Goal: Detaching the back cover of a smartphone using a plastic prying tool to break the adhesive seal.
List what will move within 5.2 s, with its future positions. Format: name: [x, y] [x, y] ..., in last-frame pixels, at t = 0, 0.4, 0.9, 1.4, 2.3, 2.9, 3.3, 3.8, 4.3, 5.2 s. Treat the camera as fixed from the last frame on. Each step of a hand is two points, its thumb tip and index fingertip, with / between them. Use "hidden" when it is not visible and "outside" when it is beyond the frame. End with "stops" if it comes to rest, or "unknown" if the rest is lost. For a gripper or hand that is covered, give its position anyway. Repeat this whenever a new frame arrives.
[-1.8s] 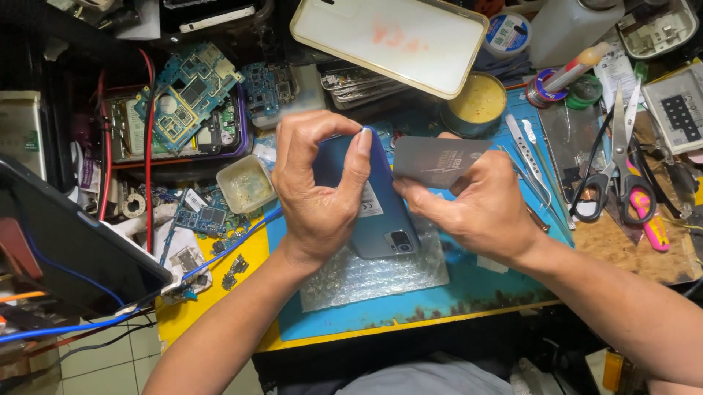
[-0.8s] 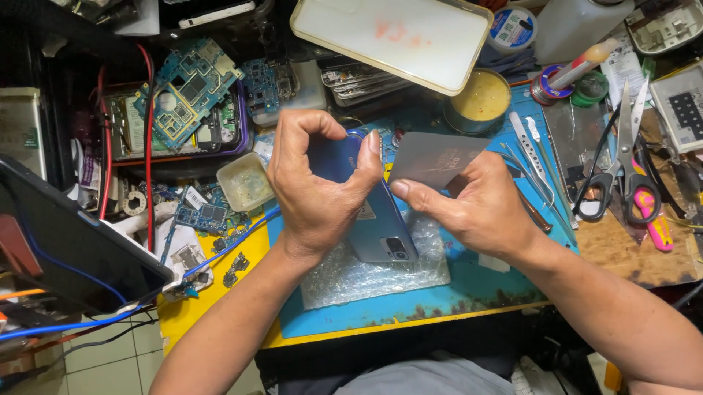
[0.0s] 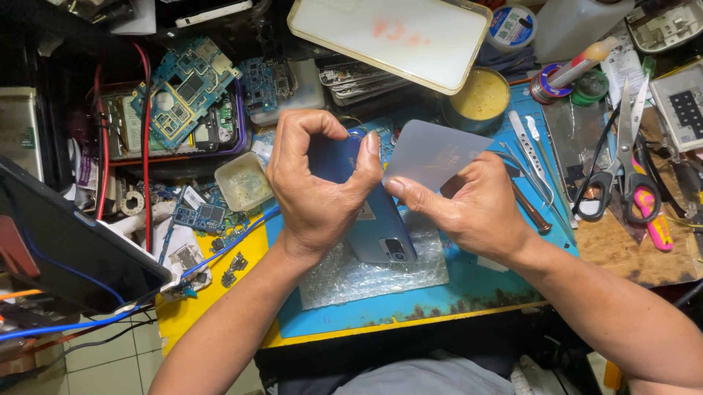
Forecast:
blue smartphone: [370, 205] [373, 204] [371, 207] [372, 206] [367, 213] [366, 212] [353, 208] [354, 207] [364, 209] [367, 211]
gray plastic prying card: [433, 155] [435, 150] [446, 140] [428, 154] [438, 176] [441, 163] [441, 163] [440, 164] [440, 164] [432, 177]
left hand: [367, 135]/[339, 140] [369, 138]/[342, 141] [363, 141]/[339, 142] [363, 140]/[341, 140] [368, 136]/[342, 138] [365, 135]/[341, 134] [351, 130]/[328, 131] [350, 131]/[328, 131] [363, 134]/[333, 139] [366, 137]/[339, 142]
right hand: [390, 183]/[408, 200] [391, 182]/[404, 195] [405, 167]/[407, 196] [392, 184]/[396, 179] [404, 211]/[405, 204] [405, 199]/[408, 194] [462, 125]/[464, 106] unknown

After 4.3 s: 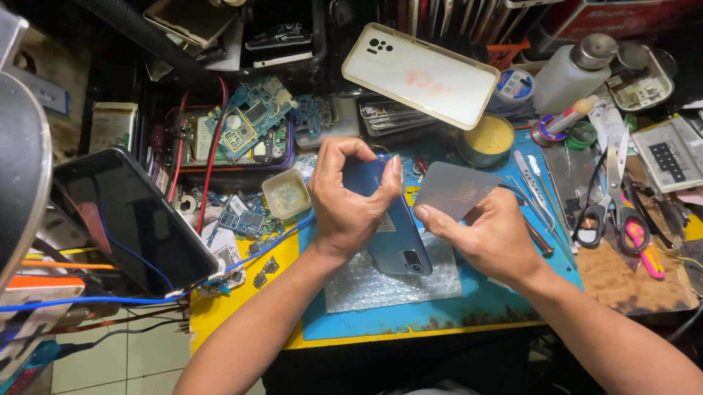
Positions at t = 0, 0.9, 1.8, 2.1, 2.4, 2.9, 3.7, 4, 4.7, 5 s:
gray plastic prying card: [454, 189] [447, 198] [462, 233] [474, 220] [458, 212] [451, 232] [450, 250] [455, 255] [461, 268] [467, 263]
left hand: [394, 158]/[369, 160] [396, 161]/[374, 163] [396, 159]/[376, 163] [395, 159]/[375, 163] [393, 163]/[373, 166] [391, 170]/[370, 172] [375, 176]/[365, 173] [376, 175]/[366, 171] [380, 170]/[367, 170] [381, 166]/[350, 147]
right hand: [422, 213]/[420, 203] [416, 220]/[418, 221] [427, 243]/[429, 244] [434, 233]/[435, 233] [426, 230]/[422, 223] [418, 240]/[424, 245] [417, 259]/[420, 255] [422, 264]/[426, 265] [429, 276]/[428, 273] [438, 276]/[439, 257]

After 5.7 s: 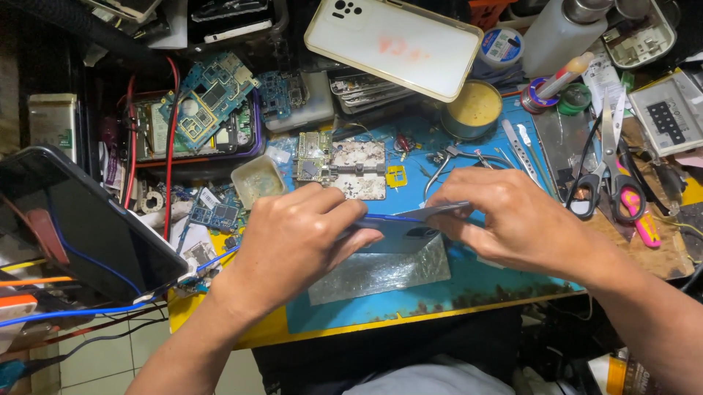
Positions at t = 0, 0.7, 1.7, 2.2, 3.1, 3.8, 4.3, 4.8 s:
blue smartphone: [373, 232] [374, 233] [378, 235] [376, 236] [379, 237] [398, 249] stops
gray plastic prying card: [439, 210] [477, 214] [449, 219] [478, 219] [472, 211] [460, 183] [464, 205] [467, 225]
left hand: [380, 236]/[345, 225] [372, 238]/[352, 223] [385, 238]/[357, 226] [377, 242]/[354, 226] [392, 251]/[408, 202] [416, 280]/[409, 203] stops
right hand: [430, 223]/[427, 215] [451, 226]/[448, 219] [443, 232]/[445, 224] [450, 237]/[452, 228] [434, 227]/[433, 224] [436, 208]/[453, 231] [443, 232]/[457, 258] [448, 252]/[461, 272]

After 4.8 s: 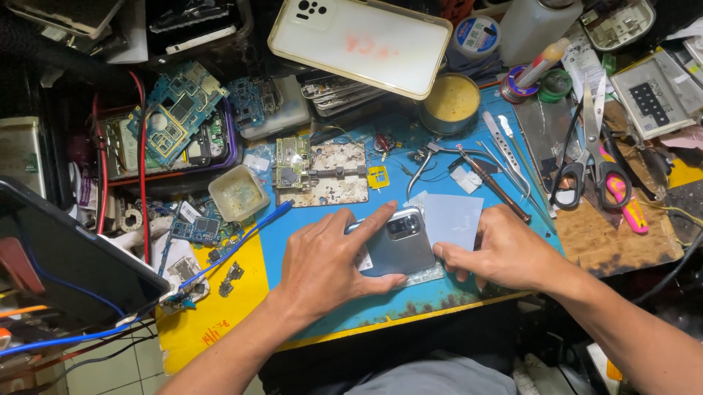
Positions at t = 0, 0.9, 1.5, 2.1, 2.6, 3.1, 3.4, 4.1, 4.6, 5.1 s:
blue smartphone: [384, 248] [392, 212] [379, 208] [372, 213] [377, 214] [365, 219] [352, 222] [367, 229] [355, 222] [348, 222]
gray plastic prying card: [453, 222] [456, 178] [484, 183] [487, 186] [477, 173] [467, 184] [450, 195] [430, 181] [415, 177] [455, 193]
left hand: [404, 280]/[392, 205] [425, 224]/[386, 138] [419, 207]/[393, 153] [420, 207]/[378, 157] [428, 209]/[388, 160] [400, 205]/[376, 179] [388, 208]/[351, 186] [414, 217]/[375, 197] [392, 203]/[368, 173] [375, 190]/[371, 167]
right hand: [435, 250]/[450, 269] [440, 200]/[440, 193] [429, 192]/[441, 196] [427, 187]/[427, 182] [435, 188]/[450, 191] [415, 188]/[416, 190] [395, 194]/[391, 192] [420, 206]/[430, 212] [393, 191]/[399, 191] [403, 190]/[400, 186]

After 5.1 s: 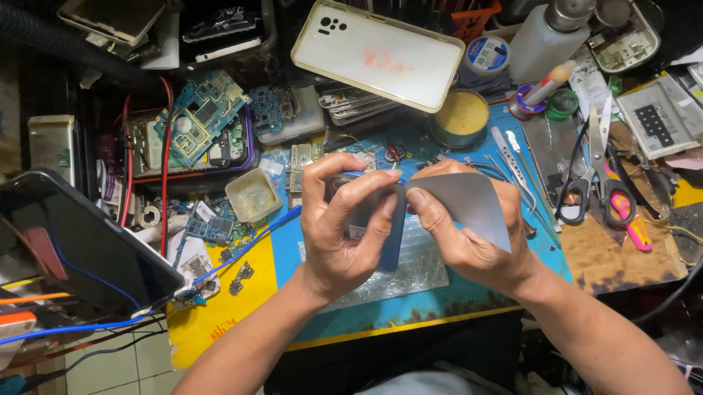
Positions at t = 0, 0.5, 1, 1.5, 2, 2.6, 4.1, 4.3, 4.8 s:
blue smartphone: [362, 225] [377, 216] [377, 214] [325, 182] [308, 176] [324, 182] [346, 213] [357, 229] [356, 237]
gray plastic prying card: [466, 202] [479, 194] [493, 173] [435, 154] [391, 232] [401, 231] [440, 199] [444, 187] [445, 190]
left hand: [389, 196]/[387, 174] [383, 216]/[387, 193] [374, 205]/[390, 194] [273, 148]/[360, 144] [273, 164]/[307, 119] [338, 200]/[317, 140] [349, 225]/[352, 156] [361, 240]/[373, 178] [356, 247]/[377, 186]
right hand: [416, 197]/[413, 193] [431, 187]/[425, 186] [442, 164]/[432, 172] [396, 156]/[391, 143] [346, 232]/[352, 215] [362, 239]/[366, 224] [396, 192]/[387, 183] [400, 183]/[401, 164] [410, 193]/[405, 186]

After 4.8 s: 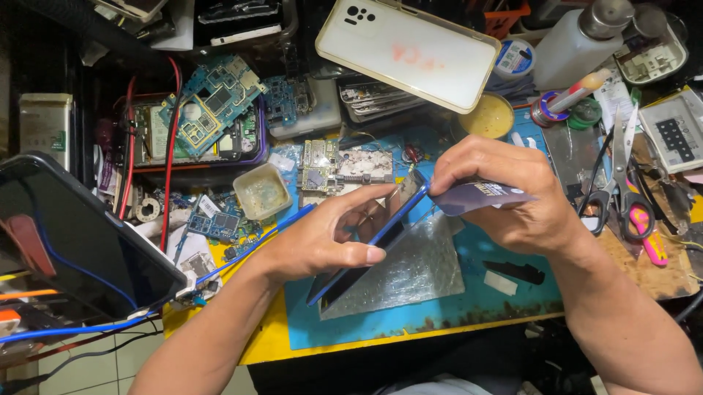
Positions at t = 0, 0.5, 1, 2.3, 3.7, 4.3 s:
blue smartphone: [376, 241] [376, 235] [379, 243] [367, 229] [365, 245] [368, 245]
gray plastic prying card: [481, 197] [477, 192] [481, 207] [476, 172] [465, 180] [474, 171]
left hand: [381, 253]/[397, 188] [379, 249]/[399, 189] [380, 259]/[406, 202] [360, 239]/[410, 206] [375, 227]/[402, 252] [372, 235]/[407, 246]
right hand: [444, 199]/[436, 191] [446, 196]/[449, 182] [449, 210]/[450, 196] [439, 184]/[438, 175] [440, 200]/[433, 197] [439, 199]/[435, 194]

